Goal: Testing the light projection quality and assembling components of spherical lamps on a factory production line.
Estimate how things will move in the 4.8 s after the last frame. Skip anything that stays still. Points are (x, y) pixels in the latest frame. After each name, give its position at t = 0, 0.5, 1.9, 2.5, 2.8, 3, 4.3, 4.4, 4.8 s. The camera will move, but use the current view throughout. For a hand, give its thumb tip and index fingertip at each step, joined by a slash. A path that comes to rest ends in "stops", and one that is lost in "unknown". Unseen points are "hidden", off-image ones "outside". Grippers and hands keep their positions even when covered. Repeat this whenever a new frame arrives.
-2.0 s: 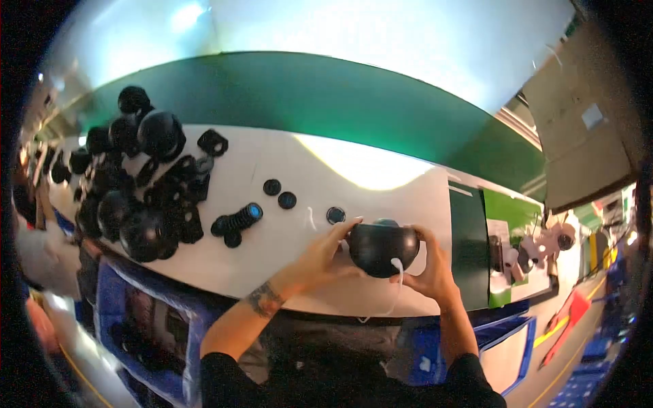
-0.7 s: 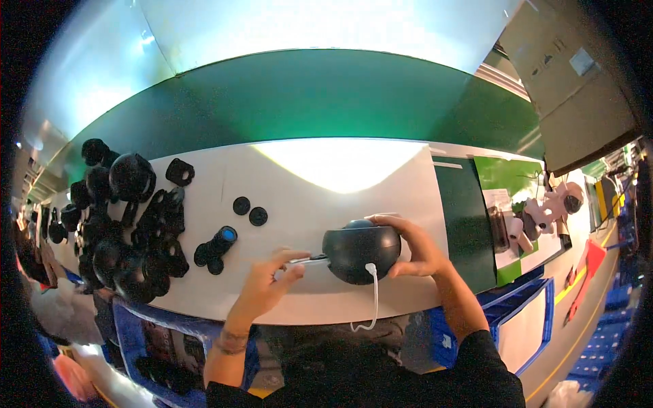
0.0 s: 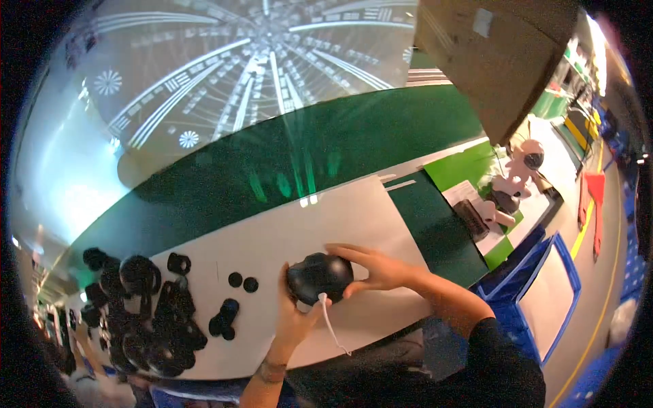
black spherical projector lamp with white cable: (319, 278) (310, 257) (321, 262) (318, 263) (316, 264) (317, 266) (317, 270) stops
left hand: (330, 302)/(286, 265) (296, 272)/(282, 251) (328, 287)/(291, 250) (322, 287)/(289, 252) (319, 288)/(286, 253) (319, 289)/(285, 254) (318, 294)/(281, 257) stops
right hand: (348, 299)/(330, 246) (317, 230)/(309, 227) (316, 247)/(310, 247) (313, 244)/(308, 247) (311, 242)/(305, 248) (314, 248)/(303, 246) (317, 244)/(300, 243) (313, 247)/(298, 245) (312, 248)/(300, 254)

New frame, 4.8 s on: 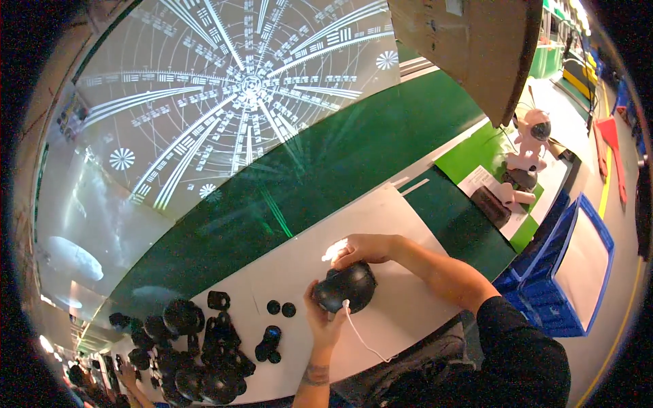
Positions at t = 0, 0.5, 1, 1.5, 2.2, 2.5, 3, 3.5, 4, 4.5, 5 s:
left hand: (345, 305)/(318, 282) (347, 303)/(316, 281) (347, 305)/(315, 281) (339, 295)/(314, 278) (336, 296)/(314, 282) (338, 297)/(317, 284) (354, 310)/(311, 275) (321, 304)/(294, 277) (334, 304)/(314, 272) (295, 297)/(292, 279) (299, 295)/(294, 281)
right hand: (337, 268)/(331, 273) (340, 268)/(325, 263) (336, 265)/(323, 263) (359, 265)/(351, 257) (353, 264)/(351, 262) (354, 255)/(349, 254) (369, 303)/(345, 250) (371, 267)/(353, 235) (366, 284)/(350, 251) (373, 256)/(359, 236) (373, 253)/(361, 237)

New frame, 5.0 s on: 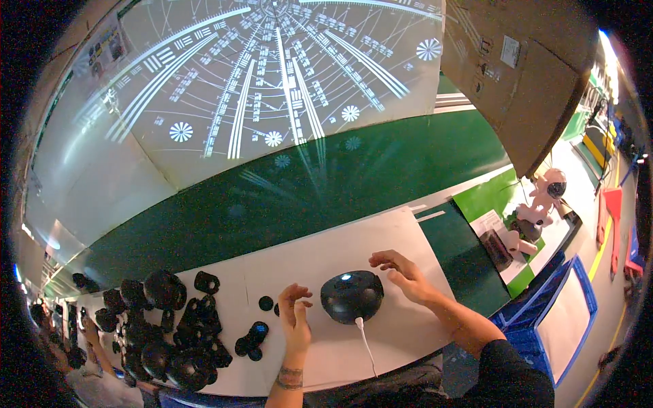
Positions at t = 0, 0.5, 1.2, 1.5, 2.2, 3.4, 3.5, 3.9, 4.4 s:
left hand: (300, 301)/(296, 285) (301, 299)/(298, 284) (333, 316)/(316, 278) (350, 325)/(330, 277) (348, 327)/(332, 274) (350, 329)/(328, 273) (350, 330)/(326, 273) (347, 331)/(321, 275) (344, 336)/(314, 276)
right hand: (387, 273)/(375, 255) (387, 272)/(375, 256) (374, 298)/(360, 255) (356, 323)/(339, 276) (358, 326)/(336, 284) stops

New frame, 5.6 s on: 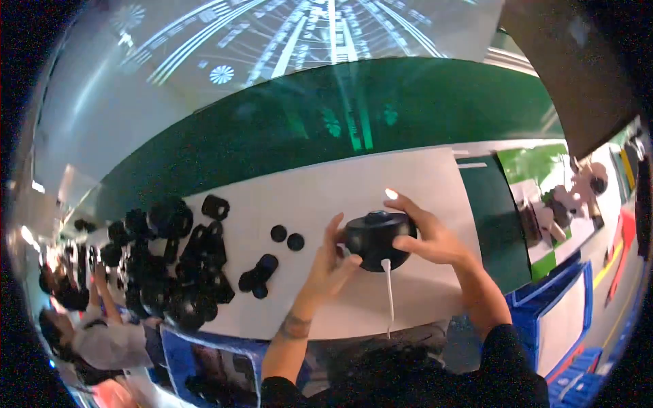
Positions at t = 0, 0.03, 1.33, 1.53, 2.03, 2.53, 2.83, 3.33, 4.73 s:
black spherical projector lamp with white cable: (380, 241) (379, 241) (383, 236) (380, 234) (381, 238) (353, 256) stops
black plastic slide tray: (214, 207) (214, 207) (214, 207) (214, 207) (214, 207) (220, 202) (212, 197) (274, 294) (340, 321)
small black film disc: (279, 234) (279, 234) (279, 234) (279, 234) (279, 234) (279, 234) (283, 232) (258, 248) (338, 318)
left hand: (358, 257)/(333, 214) (353, 255)/(328, 216) (300, 282)/(296, 272) (306, 293)/(300, 281) (213, 210)/(221, 192) (225, 211)/(215, 193) (228, 199)/(215, 192) (288, 291)/(281, 276) (347, 328)/(339, 297)
right hand: (391, 243)/(392, 195) (396, 247)/(393, 196) (405, 260)/(394, 198) (402, 261)/(395, 186) (409, 261)/(400, 186) (314, 238)/(296, 202) (293, 242)/(285, 222) (272, 257)/(256, 237) (371, 319)/(340, 306)

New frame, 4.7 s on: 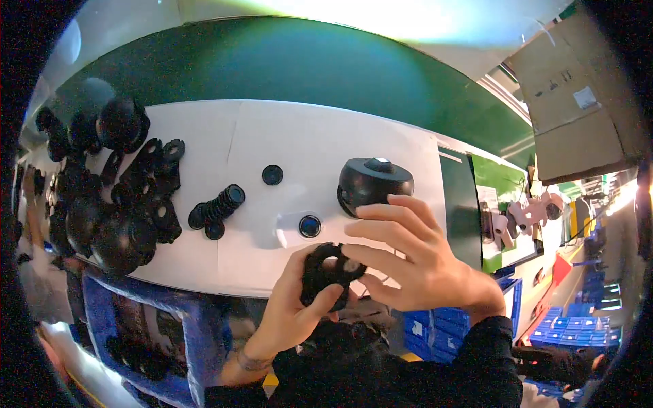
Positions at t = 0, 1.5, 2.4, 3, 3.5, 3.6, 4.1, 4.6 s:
black spherical projector lamp with white cable: (375, 186) (375, 186) (383, 189) (389, 189) (387, 189) (387, 188) (386, 186) (373, 189)
black plastic slide tray: (329, 275) (337, 283) (316, 202) (314, 196) (309, 198) (307, 198) (313, 195) hidden
left hand: (337, 285)/(329, 246) (342, 286)/(339, 257) (318, 186)/(322, 191) (303, 141)/(314, 158) (303, 145)/(315, 164) (291, 155)/(297, 164) (320, 203)/(306, 172) (358, 213)/(329, 164)
right hand: (374, 274)/(353, 251) (363, 288)/(353, 262) (385, 228)/(403, 162) (382, 249)/(401, 163) (381, 243)/(395, 164) (381, 243)/(396, 163) (383, 241)/(396, 163) (388, 236)/(400, 162)

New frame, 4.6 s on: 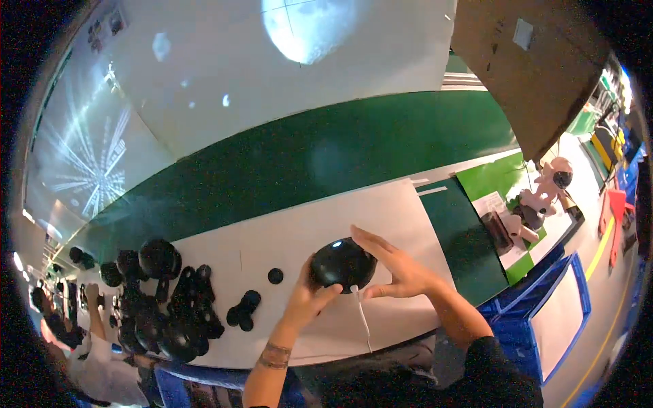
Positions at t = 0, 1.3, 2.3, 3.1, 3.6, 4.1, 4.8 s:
black spherical projector lamp with white cable: (343, 265) (362, 251) (350, 268) stops
left hand: (341, 286)/(316, 251) (361, 275)/(336, 232) (343, 289)/(325, 248) (342, 289)/(323, 247) (339, 288)/(320, 247) (339, 287)/(320, 246) (344, 286)/(323, 246)
right hand: (365, 299)/(356, 235) (366, 227)/(357, 206) (348, 253)/(340, 239) (349, 254)/(336, 241) (345, 252)/(332, 232) (346, 252)/(335, 249) (344, 251)/(336, 235)

